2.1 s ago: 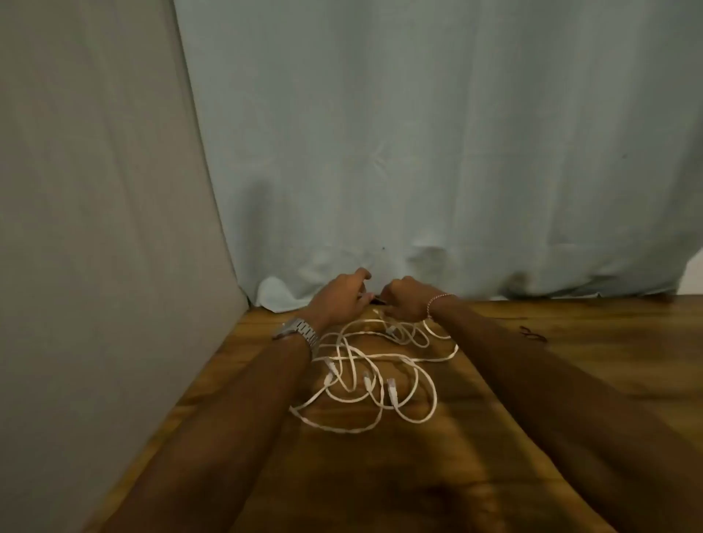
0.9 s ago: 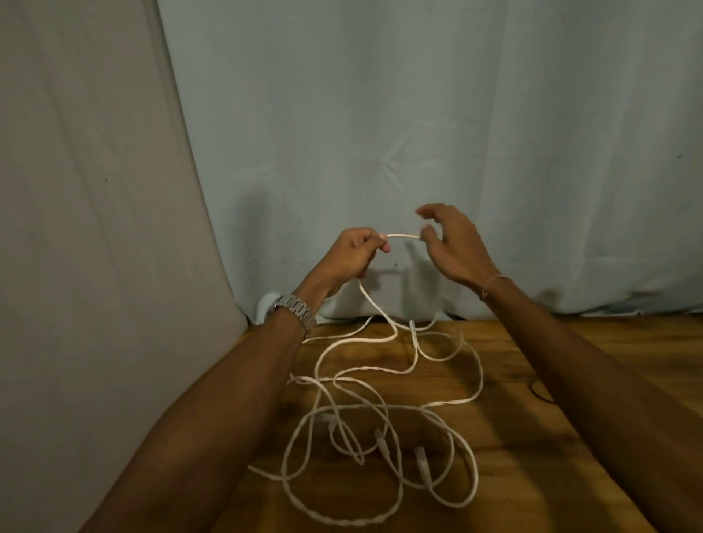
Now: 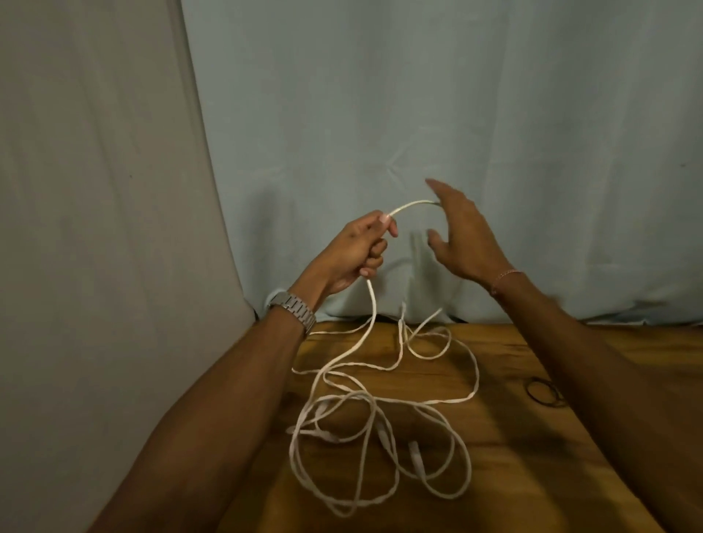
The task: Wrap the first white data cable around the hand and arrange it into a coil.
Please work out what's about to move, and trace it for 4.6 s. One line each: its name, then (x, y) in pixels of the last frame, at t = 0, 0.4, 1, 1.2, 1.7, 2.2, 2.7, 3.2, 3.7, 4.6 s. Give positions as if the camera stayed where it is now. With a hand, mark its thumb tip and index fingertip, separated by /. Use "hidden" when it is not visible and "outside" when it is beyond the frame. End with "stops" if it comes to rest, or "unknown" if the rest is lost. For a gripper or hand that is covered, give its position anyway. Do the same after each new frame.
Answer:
white data cable: (371, 297) (386, 288) (387, 238) (379, 283) (414, 237) (385, 294) (410, 251) (383, 300) (402, 279) (371, 282)
left hand: (385, 216)/(392, 235) (394, 214)/(389, 235) (391, 236)/(382, 256) (392, 235)/(386, 249) (385, 266)/(370, 274) (390, 243)/(380, 255) (385, 258)/(375, 271) (387, 242)/(390, 262) (394, 265)/(399, 271) (391, 283)/(390, 299)
right hand: (428, 231)/(428, 186) (416, 210)/(428, 209) (437, 247)/(459, 214) (417, 235)/(409, 170) (464, 174)/(461, 189) (386, 251)/(377, 242) (450, 172)/(439, 173) (381, 236)/(367, 213) (413, 178)/(419, 204) (378, 251)/(369, 245)

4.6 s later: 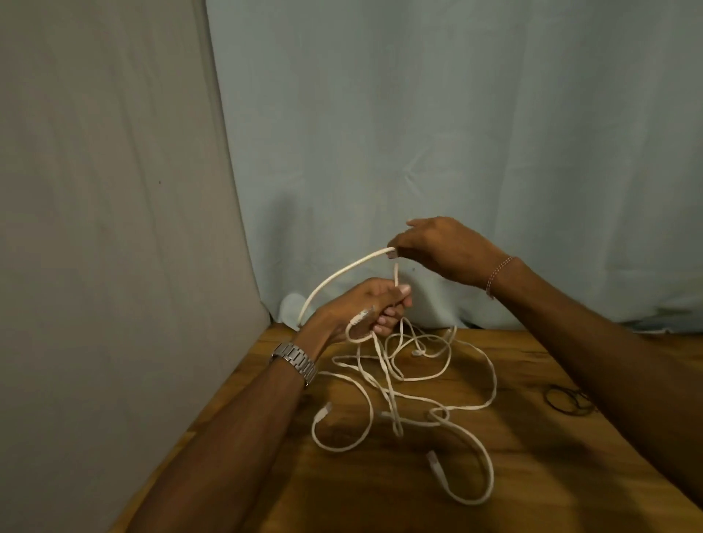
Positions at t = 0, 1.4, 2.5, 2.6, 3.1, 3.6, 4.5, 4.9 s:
white data cable: (390, 286) (395, 301) (392, 306) (391, 306) (395, 317) (397, 317) (390, 309) (396, 316)
left hand: (410, 287)/(409, 303) (381, 257)/(381, 268) (404, 270)/(431, 263) (406, 271)/(432, 265) (398, 281)/(416, 278) (391, 272)/(395, 288) (406, 264)/(436, 285) (394, 269)/(417, 263)
right hand: (397, 255)/(388, 249) (423, 262)/(413, 250) (405, 271)/(406, 244) (410, 276)/(411, 242) (414, 329)/(421, 286) (432, 231)/(423, 251) (402, 291)/(390, 288) (404, 334)/(402, 332)

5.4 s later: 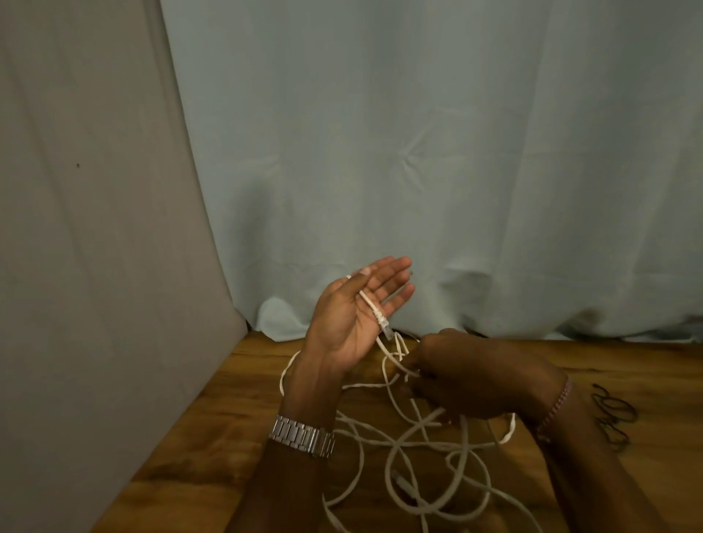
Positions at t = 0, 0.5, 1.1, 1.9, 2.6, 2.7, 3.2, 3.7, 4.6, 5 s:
white data cable: (395, 352) (397, 327) (402, 323) (375, 333) (409, 312) (406, 316) (366, 319) (382, 334) (423, 322) (411, 319)
left hand: (374, 269)/(397, 262) (397, 285)/(419, 323) (425, 280)/(446, 309) (376, 282)/(389, 267) (421, 275)/(413, 319) (411, 272)/(409, 311) (371, 262)/(400, 262) (402, 270)/(397, 320) (438, 285)/(433, 346) (430, 294)/(474, 309)
right hand: (399, 385)/(403, 385) (424, 297)/(415, 290) (424, 300)/(405, 274) (402, 365)/(401, 373) (425, 270)/(408, 257) (421, 277)/(398, 258) (386, 345)/(378, 341) (397, 348)/(377, 340) (457, 260)/(438, 236) (410, 309)/(395, 301)

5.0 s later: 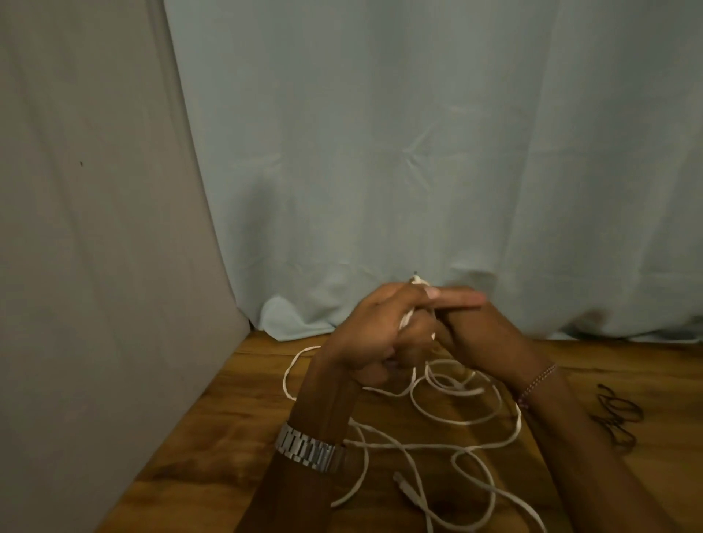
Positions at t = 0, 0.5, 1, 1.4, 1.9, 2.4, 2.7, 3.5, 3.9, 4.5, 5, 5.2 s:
white data cable: (417, 319) (387, 318) (389, 303) (430, 314) (430, 319) (375, 308) (380, 314) (436, 317) (385, 312) (392, 298) (425, 316) (426, 321)
left hand: (438, 294)/(481, 308) (388, 267)/(404, 253) (385, 253)/(376, 225) (427, 267)/(459, 320) (446, 278)/(467, 339) (369, 242)/(400, 246) (383, 254)/(401, 265) (457, 311)/(481, 356) (398, 256)/(444, 260) (378, 249)/(392, 240) (432, 270)/(450, 313) (433, 263)/(472, 325)
right hand: (416, 309)/(401, 301) (415, 369)/(390, 359) (423, 320)/(418, 325) (448, 287)/(459, 274) (448, 274)/(422, 236) (408, 356)/(378, 344) (414, 349)/(412, 359) (471, 261)/(444, 239) (413, 322)/(394, 323) (431, 363)/(420, 360) (448, 327)/(447, 317) (444, 303)/(444, 292)

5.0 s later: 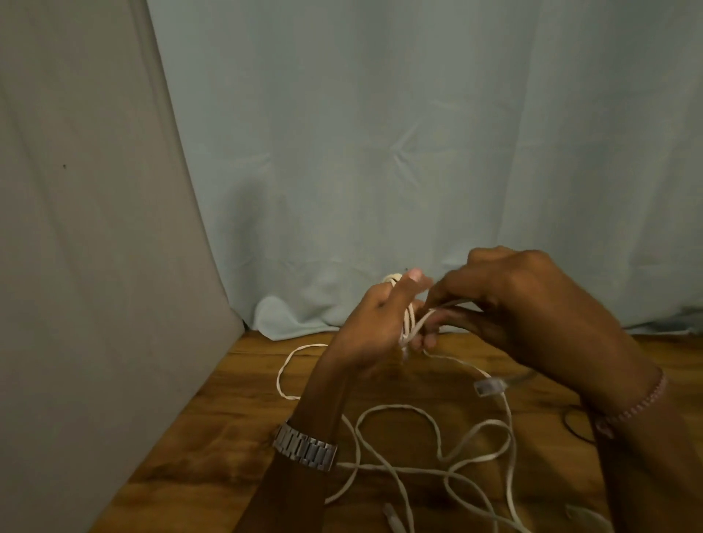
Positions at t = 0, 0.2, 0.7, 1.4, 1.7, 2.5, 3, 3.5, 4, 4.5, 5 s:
white data cable: (410, 313) (411, 317) (411, 296) (364, 291) (363, 294) (377, 296) (352, 274) (355, 274) (370, 273) (388, 274) (384, 329)
left hand: (417, 266)/(436, 309) (416, 260)/(457, 320) (433, 283)/(436, 337) (359, 252)/(391, 269) (352, 253)/(385, 264) (377, 246)/(417, 259) (373, 260)/(395, 240) (378, 260)/(407, 234) (357, 251)/(396, 256) (366, 250)/(372, 265) (392, 269)/(384, 306)
right hand: (432, 323)/(431, 313) (427, 299)/(428, 289) (441, 271)/(420, 252) (412, 339)/(383, 317) (388, 319)/(395, 321) (376, 308)/(385, 307) (356, 309)/(365, 280) (370, 301)/(365, 283) (378, 284)/(371, 271) (404, 273)/(396, 281) (384, 306)/(378, 313)

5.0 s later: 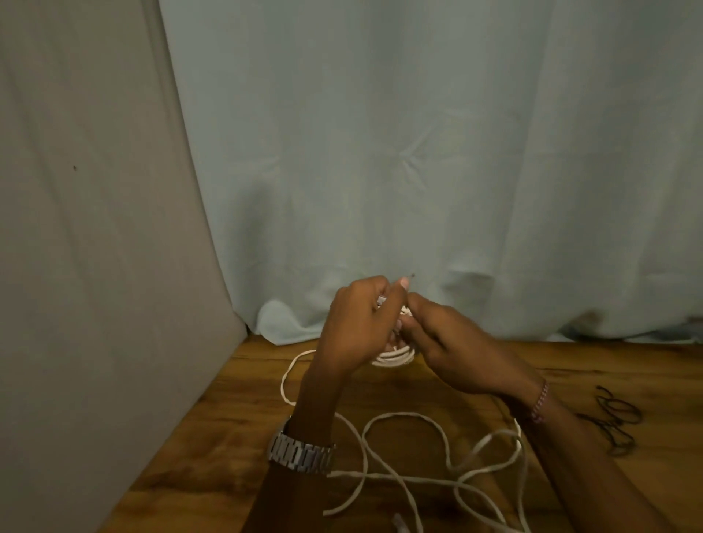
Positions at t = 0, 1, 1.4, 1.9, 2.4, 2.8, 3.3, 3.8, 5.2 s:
white data cable: (395, 335) (390, 319) (393, 323) (390, 326) (403, 323) (404, 334) (411, 314) (415, 312) (431, 321)
left hand: (405, 275)/(396, 312) (358, 270)/(367, 301) (364, 267)/(371, 290) (377, 278)/(379, 296) (393, 267)/(409, 286) (400, 296)/(420, 315) (406, 279)/(419, 300) (407, 273)/(427, 288) (424, 276)/(435, 312)
right hand: (397, 312)/(390, 319) (413, 278)/(399, 302) (389, 295)/(379, 286) (395, 302)/(393, 306) (412, 301)/(425, 315) (413, 313)/(424, 323) (411, 288)/(413, 303) (422, 271)/(412, 276) (465, 264)/(430, 286)

